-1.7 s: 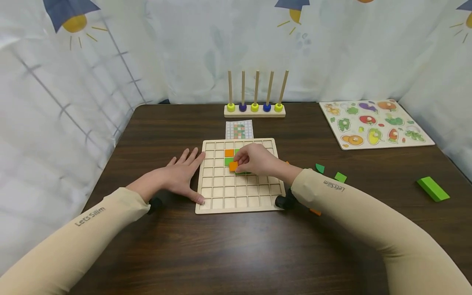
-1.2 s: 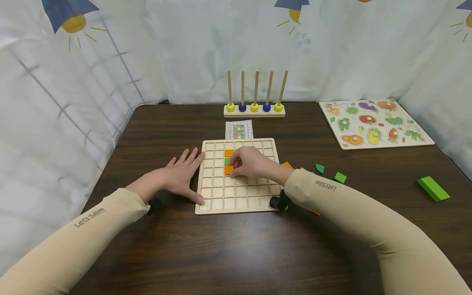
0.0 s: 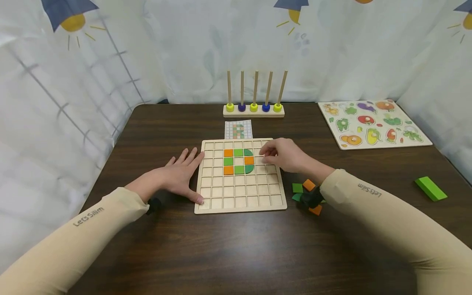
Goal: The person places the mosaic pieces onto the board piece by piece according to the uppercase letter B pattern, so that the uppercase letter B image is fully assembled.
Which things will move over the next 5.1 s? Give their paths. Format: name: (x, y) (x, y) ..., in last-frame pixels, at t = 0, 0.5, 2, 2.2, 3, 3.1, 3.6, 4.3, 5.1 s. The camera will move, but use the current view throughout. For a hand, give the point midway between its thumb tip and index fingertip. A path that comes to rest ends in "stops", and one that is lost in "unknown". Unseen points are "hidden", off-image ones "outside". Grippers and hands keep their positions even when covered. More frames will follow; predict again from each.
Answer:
light green square tile: (339, 177) (339, 177) (308, 165) (284, 165) (230, 179) stops
right hand: (255, 159) (306, 160) (305, 166) (280, 166) (225, 182) (224, 183) (222, 184) (237, 178) (281, 168)

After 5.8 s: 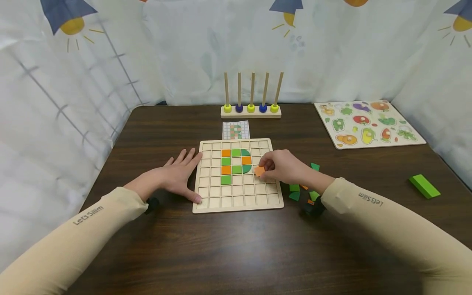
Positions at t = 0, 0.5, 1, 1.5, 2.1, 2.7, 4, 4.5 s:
orange square tile: (259, 171) (238, 178) stops
dark green quarter-circle tile: (315, 166) (315, 166) (315, 166) (315, 166) (315, 166) (313, 167) (266, 166) (249, 177)
right hand: (254, 174) (231, 182) (229, 183) (230, 182) (294, 156) (307, 170) (258, 167) (243, 178)

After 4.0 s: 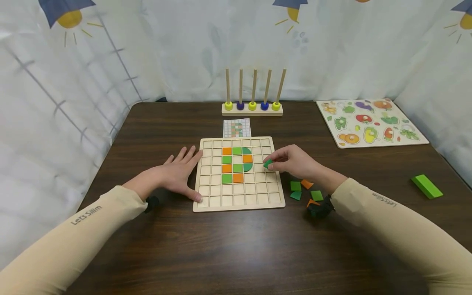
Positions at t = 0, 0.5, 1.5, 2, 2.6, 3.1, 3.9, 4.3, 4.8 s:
dark green quarter-circle tile: (268, 165) (250, 176) stops
orange square tile: (307, 184) (307, 184) (307, 184) (307, 184) (307, 184) (308, 183) (274, 177) (237, 187) (227, 188)
right hand: (260, 166) (245, 177) (243, 181) (267, 173) (296, 179) (301, 182) (270, 179) (232, 191) (222, 194)

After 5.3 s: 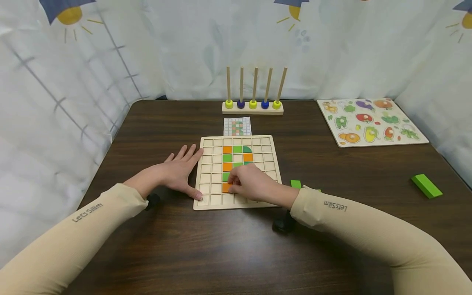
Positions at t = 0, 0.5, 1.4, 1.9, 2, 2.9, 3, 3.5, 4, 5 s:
light green square tile: (296, 184) (296, 184) (295, 184) (294, 180) (294, 179) (242, 192) (235, 196) (227, 199) stops
right hand: (221, 190) (221, 191) (286, 181) (290, 181) (290, 181) (238, 195) (231, 199) (222, 205) (221, 203) (301, 194)

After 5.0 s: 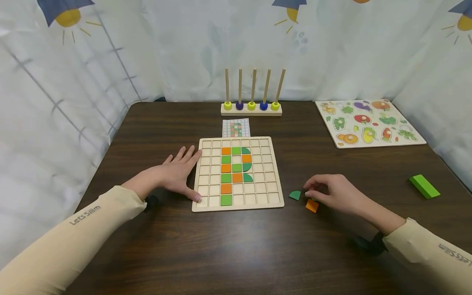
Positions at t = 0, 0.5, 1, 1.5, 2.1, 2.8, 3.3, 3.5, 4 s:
orange square tile: (312, 206) (312, 208) (310, 202) (271, 196) (240, 198) stops
right hand: (299, 196) (306, 213) (306, 206) (267, 200) (235, 202) (233, 202) (235, 200) (248, 192) (300, 178)

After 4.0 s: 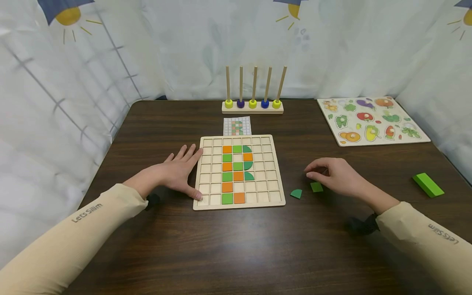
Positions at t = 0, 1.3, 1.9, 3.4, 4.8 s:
light green square tile: (316, 187) (311, 173) (261, 180) (250, 186) (250, 186)
right hand: (301, 176) (306, 177) (259, 182) (251, 184) (288, 197)

